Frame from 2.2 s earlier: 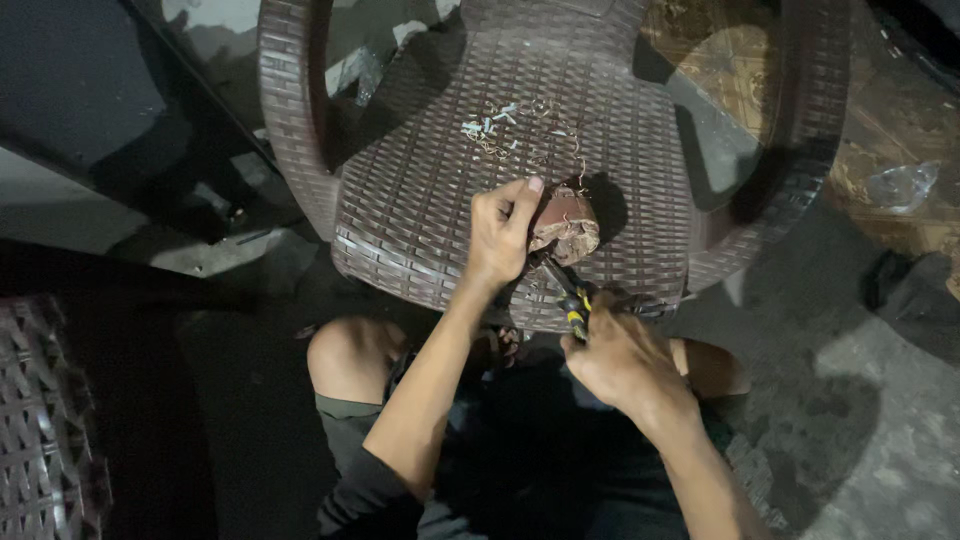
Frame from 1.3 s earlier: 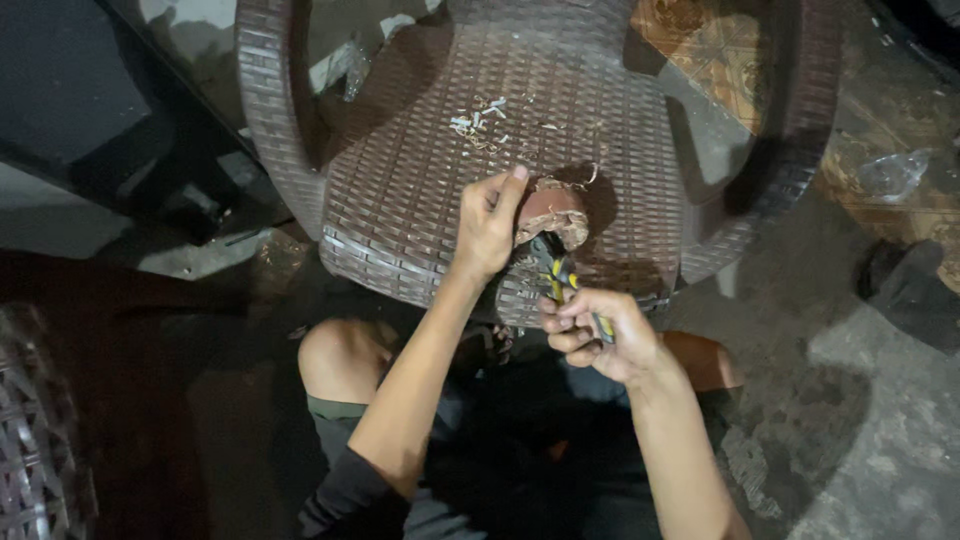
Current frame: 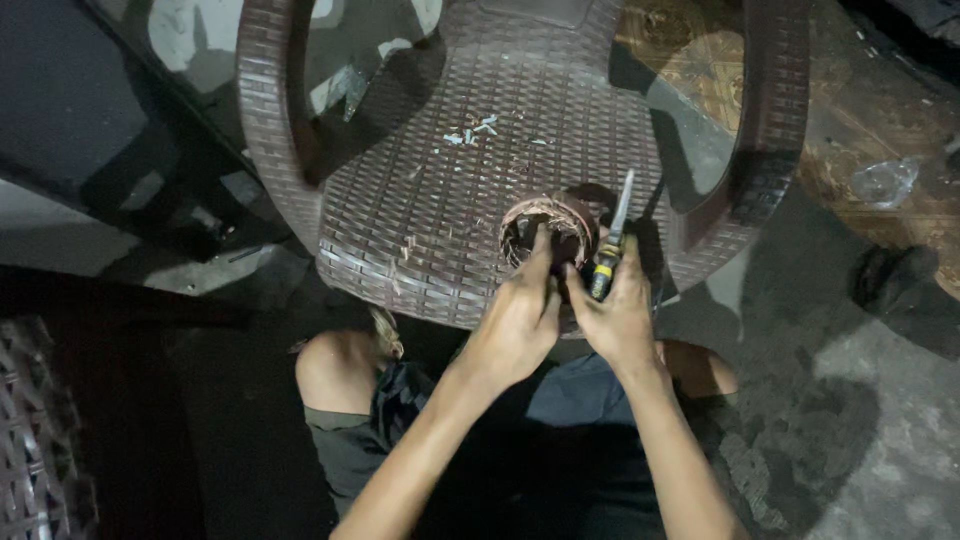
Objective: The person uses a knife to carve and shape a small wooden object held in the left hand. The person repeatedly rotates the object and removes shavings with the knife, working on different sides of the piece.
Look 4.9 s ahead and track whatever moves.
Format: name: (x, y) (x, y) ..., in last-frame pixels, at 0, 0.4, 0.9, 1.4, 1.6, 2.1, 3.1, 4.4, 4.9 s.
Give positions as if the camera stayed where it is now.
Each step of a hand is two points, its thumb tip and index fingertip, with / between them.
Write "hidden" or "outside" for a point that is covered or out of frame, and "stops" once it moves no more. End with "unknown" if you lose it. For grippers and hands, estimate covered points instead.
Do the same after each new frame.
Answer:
round brown motor stator with copper windings: (547, 235) (552, 245) (544, 240) (527, 225) (527, 226) stops
needle-nose pliers with yellow and black handles: (610, 245) (632, 249) (621, 249) (569, 301) (551, 291) (543, 288) (538, 291) (540, 303) (543, 320)
left hand: (549, 290)/(541, 227) (525, 280)/(473, 225) (552, 246)/(532, 210) (536, 228)/(503, 201) (535, 232)/(500, 205) (539, 236)/(502, 202) (528, 221)/(509, 208) (526, 219)/(501, 225) (538, 228)/(500, 225)
right hand: (568, 268)/(602, 237) (576, 277)/(603, 245) (583, 281)/(605, 234) (569, 348)/(601, 306) (544, 315)/(579, 289) (542, 318)/(575, 279) (542, 320)/(539, 324) (562, 324)/(538, 324) (530, 353)/(531, 350)

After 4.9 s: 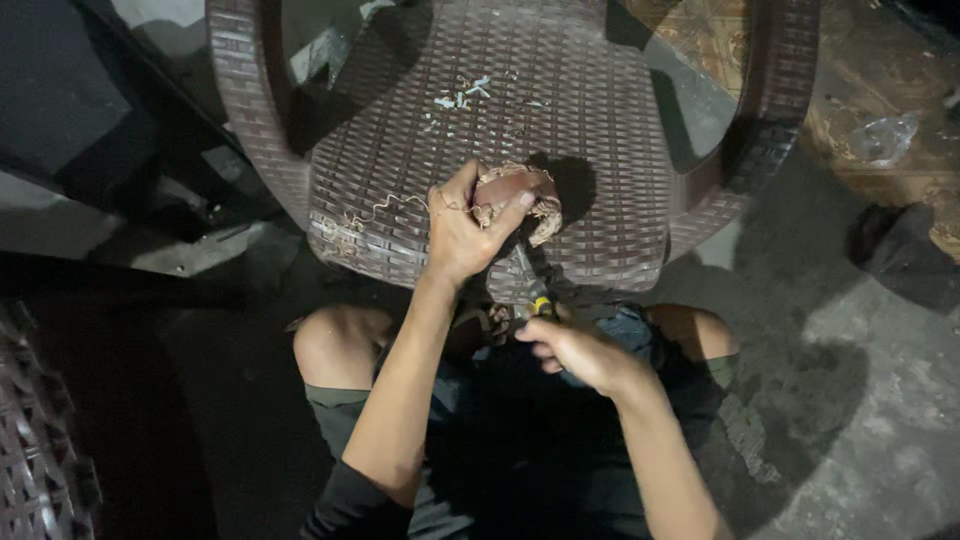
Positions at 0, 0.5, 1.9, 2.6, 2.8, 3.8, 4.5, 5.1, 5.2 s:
round brown motor stator with copper windings: (518, 204) (518, 202) (513, 197) (512, 203) (510, 199) (507, 198) (510, 193) (520, 227) (518, 231)
needle-nose pliers with yellow and black handles: (537, 294) (528, 282) (533, 298) (520, 287) (538, 293) (549, 318) (541, 301) (652, 257) (633, 238)
left hand: (530, 198)/(488, 196) (532, 199)/(488, 194) (532, 194)/(488, 194) (522, 193)/(491, 187) (513, 188)/(479, 193) (510, 192)/(474, 196) (519, 193)/(480, 185) (532, 187)/(538, 186) (543, 186)/(551, 194)
right hand: (524, 330)/(525, 325) (514, 321)/(564, 279) (527, 341)/(568, 309) (520, 320)/(530, 302) (548, 340)/(532, 324) (531, 359)/(570, 299) (529, 340)/(522, 332) (612, 286)/(619, 243) (582, 263)/(600, 222)

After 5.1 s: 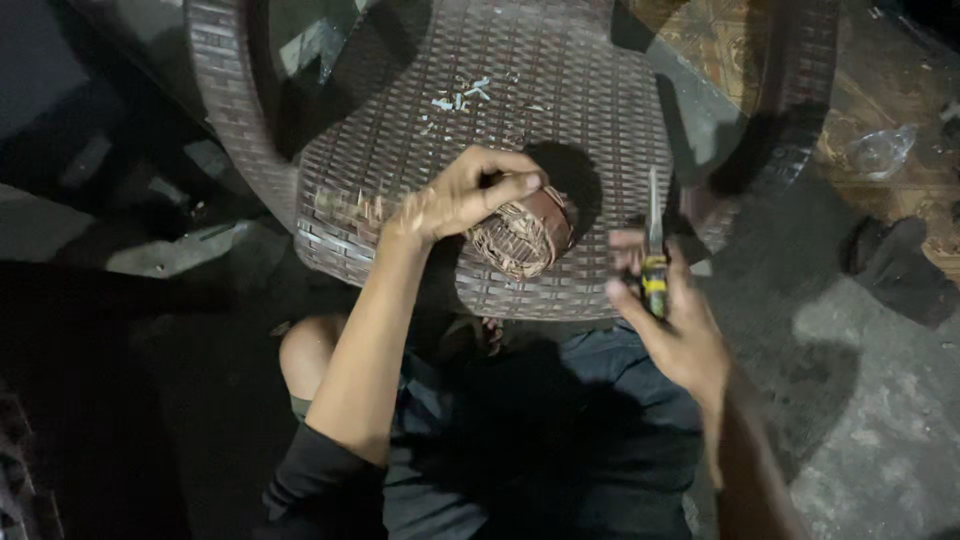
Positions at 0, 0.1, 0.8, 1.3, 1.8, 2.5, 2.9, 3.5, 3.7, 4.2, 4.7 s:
round brown motor stator with copper windings: (522, 228) (521, 232) (524, 208) (526, 210) (519, 210) (528, 213) (528, 200) (540, 214) (541, 231) stops
needle-nose pliers with yellow and black handles: (654, 262) (637, 243) (586, 224) (591, 288) (551, 264) (544, 251) (544, 257) (551, 274) (550, 282) stops
left hand: (536, 188)/(542, 188) (548, 188)/(554, 196) (468, 223)/(464, 205) (525, 211)/(493, 182) (528, 225)/(504, 181) (543, 241)/(518, 186) (540, 220)/(507, 175) (541, 207)/(525, 190) (498, 166)/(505, 221) (496, 164)/(503, 212) (507, 163)/(509, 213)
right hand: (613, 290)/(621, 247) (585, 267)/(604, 226) (523, 241)/(551, 225) (563, 324)/(564, 292) (552, 315)/(594, 266) (544, 295)/(577, 254) (550, 288)/(566, 268) (544, 299)/(562, 293) (537, 302)/(566, 296) (532, 312)/(542, 324) (570, 319)/(549, 322)

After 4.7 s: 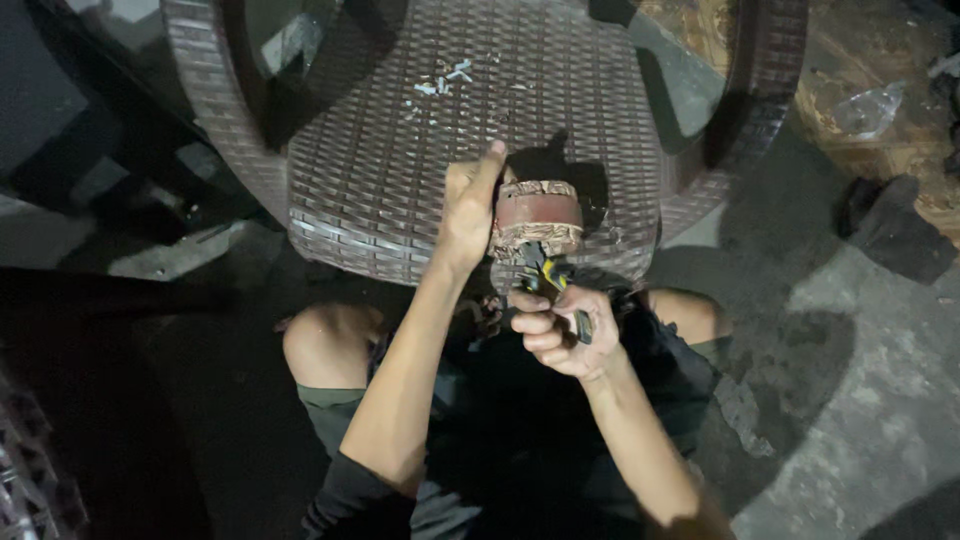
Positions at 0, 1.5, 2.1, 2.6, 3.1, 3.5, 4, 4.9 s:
needle-nose pliers with yellow and black handles: (543, 272) (550, 280) (547, 288) (557, 286) (555, 283) (561, 282) (557, 284) (552, 305)
left hand: (496, 146)/(501, 198) (486, 154)/(485, 209) (485, 158)/(499, 207) (485, 162)/(504, 208) (487, 167)/(499, 216) (490, 171)/(484, 222) (477, 182)/(489, 218) (470, 158)/(473, 207)
right hand: (569, 302)/(548, 306) (562, 325)/(554, 318) (533, 320)/(537, 327) (549, 335)/(603, 277) (543, 323)/(601, 274) (550, 328)/(598, 285) (543, 321)/(589, 278) (555, 347)/(535, 339)

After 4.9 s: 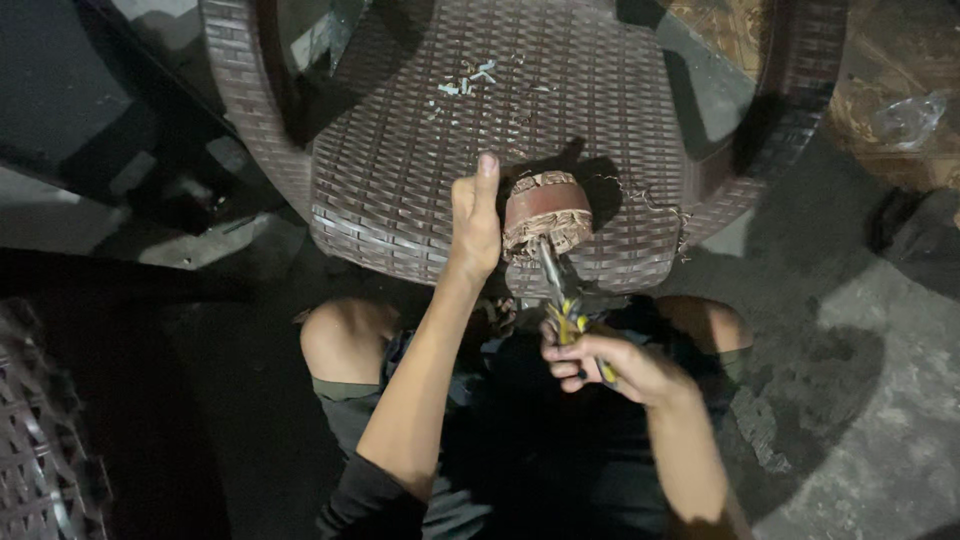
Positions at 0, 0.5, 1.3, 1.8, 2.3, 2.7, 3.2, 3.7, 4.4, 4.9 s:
round brown motor stator with copper windings: (547, 213) (547, 220) (549, 215) (548, 218) (552, 220) (553, 215) (548, 221) (543, 213) (520, 213) (535, 226)
needle-nose pliers with yellow and black handles: (564, 307) (562, 286) (563, 305) (570, 317) (583, 312) (587, 314) (570, 329) (572, 324) (567, 312) (573, 313)
left hand: (485, 159)/(487, 208) (488, 175)/(499, 214) (487, 164)/(493, 213) (489, 169)/(490, 216) (495, 174)/(498, 219) (502, 177)/(499, 217) (485, 163)/(487, 220) (458, 160)/(499, 187) (413, 192)/(480, 213) (442, 207)/(484, 208)
right hand: (566, 351)/(545, 342) (563, 329)/(598, 290) (581, 353)/(566, 344) (569, 364)/(556, 352) (570, 348)/(589, 288) (583, 359)/(580, 333) (556, 365)/(566, 339) (553, 365)/(562, 351) (559, 351)/(549, 338) (559, 349)/(552, 341)

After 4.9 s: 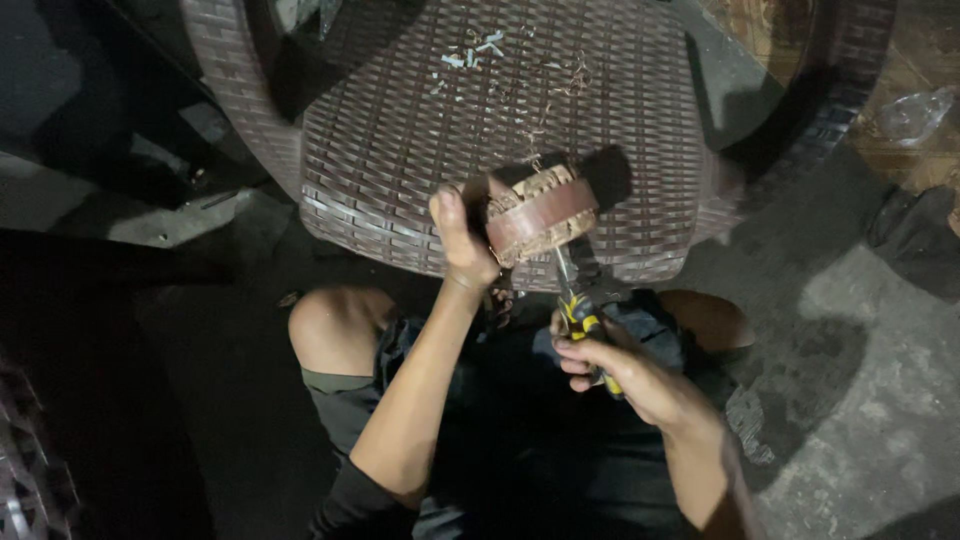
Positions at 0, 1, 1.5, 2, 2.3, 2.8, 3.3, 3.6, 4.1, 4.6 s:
round brown motor stator with copper windings: (540, 214) (509, 178) (526, 176) (548, 191) (538, 185) (514, 120) (510, 114) (516, 116) (525, 124) (525, 125)
needle-nose pliers with yellow and black handles: (578, 309) (597, 279) (626, 143) (674, 129) (673, 112) (615, 51) (595, 183) (545, 191) (545, 174) (543, 173)
left hand: (441, 192)/(486, 194) (432, 169)/(468, 197) (503, 194)/(506, 216) (487, 228)/(476, 190) (458, 142)/(515, 127) (469, 57)/(511, 71) (470, 48)/(504, 59) (474, 59)/(510, 72) (487, 66)/(508, 85) (490, 70)/(507, 91)
right hand: (562, 346)/(555, 337) (589, 322)/(609, 289) (574, 181)/(585, 165) (630, 198)/(638, 175) (623, 178)/(650, 178) (570, 92)/(564, 61) (603, 234)/(621, 195) (550, 252)/(604, 185) (544, 235)/(605, 177) (533, 233)/(588, 186)

